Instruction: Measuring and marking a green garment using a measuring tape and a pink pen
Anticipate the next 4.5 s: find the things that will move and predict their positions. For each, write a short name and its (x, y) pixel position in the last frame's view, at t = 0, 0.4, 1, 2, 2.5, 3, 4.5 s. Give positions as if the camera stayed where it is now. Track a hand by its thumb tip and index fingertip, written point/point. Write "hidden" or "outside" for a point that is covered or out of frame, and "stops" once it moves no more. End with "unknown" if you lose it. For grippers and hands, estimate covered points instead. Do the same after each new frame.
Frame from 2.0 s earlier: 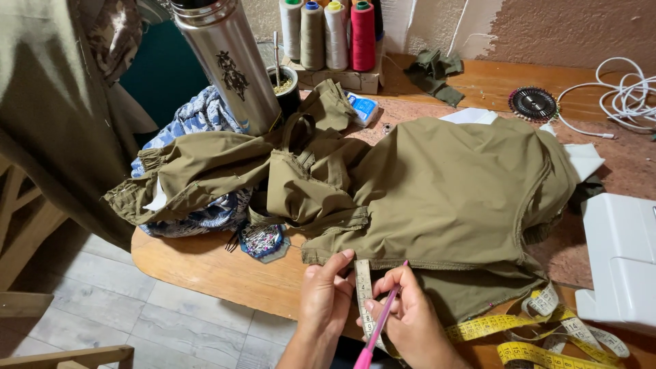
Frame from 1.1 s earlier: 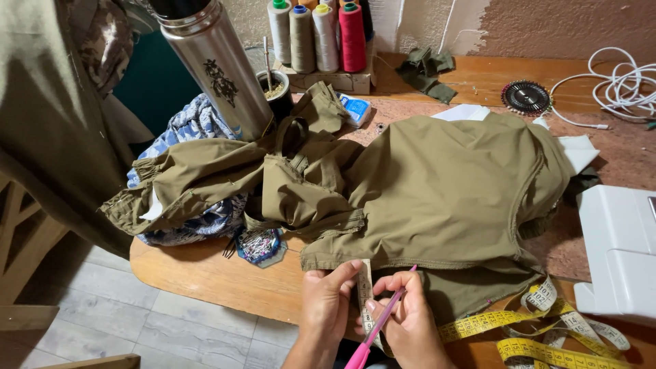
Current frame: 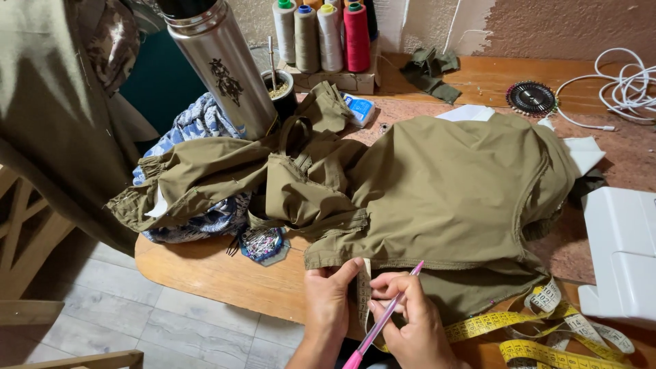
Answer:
yellow and white measuring tape: (490, 322) (491, 323) (490, 323) (527, 322) (527, 334) (526, 344) (550, 329)
pink pen: (381, 321) (380, 321) (377, 317) (459, 329) (517, 354) outside (611, 356)
left hand: (362, 257)/(348, 245) (361, 258)/(348, 247) (360, 258)/(347, 247) (335, 237)/(329, 241) (361, 233)/(359, 215) (381, 278)/(368, 246) (412, 355)/(390, 342)
right hand: (371, 305)/(387, 297) (372, 308)/(386, 298) (370, 295)/(387, 285) (447, 301)/(455, 288) unknown

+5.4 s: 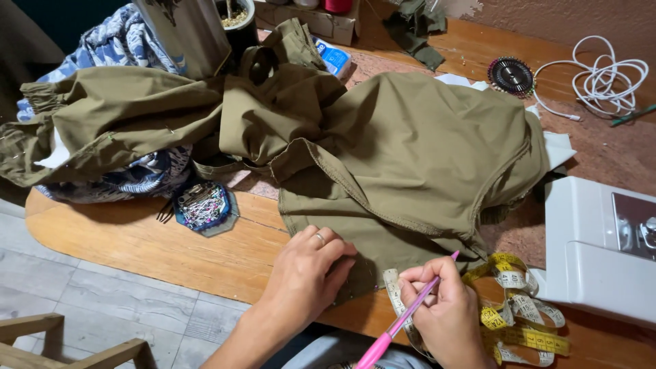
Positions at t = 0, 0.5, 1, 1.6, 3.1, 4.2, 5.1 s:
pink pen: (406, 315) (402, 312) (406, 312) (419, 324) (413, 320) (501, 277) (481, 272)
left hand: (350, 258)/(349, 254) (317, 245)/(317, 245) (383, 301)/(388, 295) (384, 297)/(393, 289) (381, 310)/(389, 296) (384, 312)/(397, 290) (384, 307)/(397, 289)
right hand: (402, 284)/(424, 283) (402, 285)/(423, 281) (404, 282)/(429, 280) (408, 301)/(427, 299) (405, 308)/(421, 306) (419, 270)/(414, 268) (410, 271)/(411, 267)

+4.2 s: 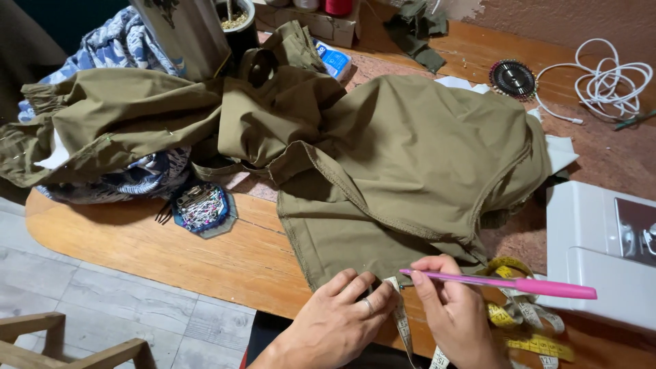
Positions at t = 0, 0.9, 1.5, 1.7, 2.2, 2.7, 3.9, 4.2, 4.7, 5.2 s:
yellow and white measuring tape: (507, 316) (503, 316) (504, 316) (505, 316) (513, 311) (506, 317) (392, 290) (403, 288) stops
pink pen: (500, 283) (480, 277) (481, 278) (480, 279) (472, 322) (433, 342) (433, 307) (438, 306) (447, 305) (445, 304)
left hand: (382, 317)/(395, 295) (382, 312)/(395, 293) (383, 314)/(395, 293) (383, 313)/(395, 293) (382, 315)/(394, 296) (400, 341)/(399, 331) (308, 324)/(308, 322) (312, 342)/(313, 339) (327, 350)/(332, 349) (327, 341)/(326, 348)
right hand: (418, 275)/(413, 272) (408, 275)/(410, 271) (409, 275)/(409, 271) (410, 275)/(410, 272) (427, 296)/(419, 284) (418, 348)/(417, 350) (412, 289)/(416, 285) (420, 287)/(420, 283) (418, 284)/(425, 281) (413, 282)/(425, 278)

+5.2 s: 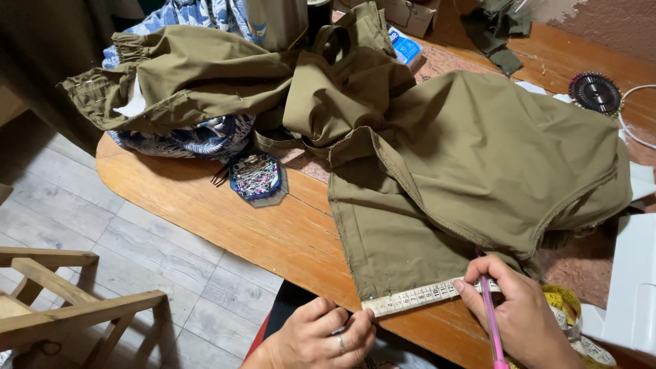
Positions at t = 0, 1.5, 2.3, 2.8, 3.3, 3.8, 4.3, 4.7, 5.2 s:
yellow and white measuring tape: (451, 289) (562, 322) stops
pink pen: (491, 316) (483, 324) (537, 289) (531, 281) (529, 280) (531, 281) (529, 279) (498, 318) (487, 335)
left hand: (372, 328)/(370, 335) (412, 346)/(428, 287) (416, 351)/(429, 285) (414, 351)/(431, 284) (411, 349)/(430, 284) (413, 348)/(432, 284) (412, 348)/(431, 284) (414, 349)/(428, 284) (405, 314)/(400, 316)
right hand: (458, 287)/(472, 286) (457, 284)/(469, 283) (457, 280)/(453, 276) (461, 284)/(457, 275) (459, 284)/(456, 279) (459, 282)/(455, 277) (459, 282)/(455, 275) (475, 298)/(457, 281) (478, 332)/(482, 341)

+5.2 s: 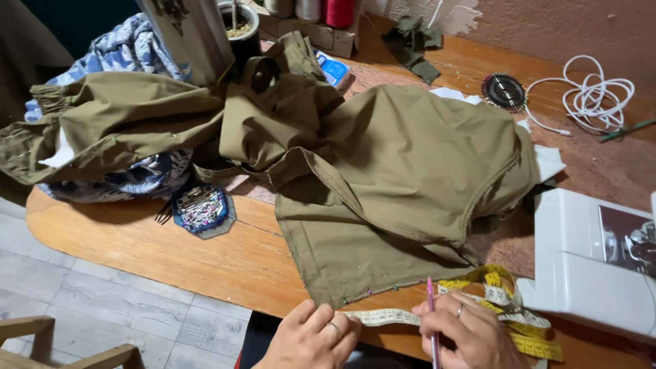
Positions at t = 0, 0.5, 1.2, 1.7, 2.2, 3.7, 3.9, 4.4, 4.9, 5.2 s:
yellow and white measuring tape: (492, 301) (508, 303) (491, 317) (492, 313) (490, 314) (507, 312) stops
pink pen: (433, 326) (474, 322) (427, 332) (436, 333) (435, 333) (470, 273) (468, 273) (465, 272) (465, 272) (481, 277)
left hand: (355, 320)/(352, 322) (399, 325)/(402, 318) (385, 318)/(387, 309) (393, 317)/(393, 313) (396, 322)/(393, 315) (389, 315)/(391, 309) (388, 315)/(388, 309) (384, 313)/(387, 308) stops
right hand: (425, 324)/(428, 332) (432, 334)/(464, 322) (402, 343)/(411, 338) (401, 341)/(416, 335) (402, 343)/(410, 332) (408, 279)/(406, 276) (407, 281)/(405, 277) (405, 280)/(404, 278) (406, 280)/(404, 278) (416, 281)/(414, 279)

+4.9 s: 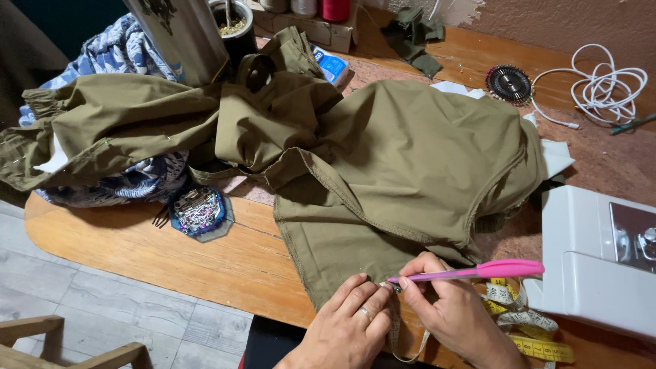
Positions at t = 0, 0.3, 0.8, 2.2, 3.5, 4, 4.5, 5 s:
yellow and white measuring tape: (510, 316) (512, 317) (499, 298) (424, 321) (479, 290) (475, 285) (419, 302) (408, 282)
pink pen: (466, 273) (483, 277) (478, 333) (448, 326) (401, 308) (412, 304) (446, 301) (437, 298)
left hand: (381, 317)/(384, 311) (380, 318)/(382, 313) (394, 330)/(392, 329) (343, 310)/(348, 305) (335, 315)/(331, 311) (374, 318)/(374, 319) (354, 293)/(353, 299) (345, 294)/(353, 284)
right hand: (405, 281)/(404, 279) (415, 282)/(413, 279) (455, 338)/(446, 324) (438, 326)/(430, 321) (395, 317)/(394, 315) (392, 333)/(408, 335) (427, 316)/(433, 310) (431, 295)/(416, 290)

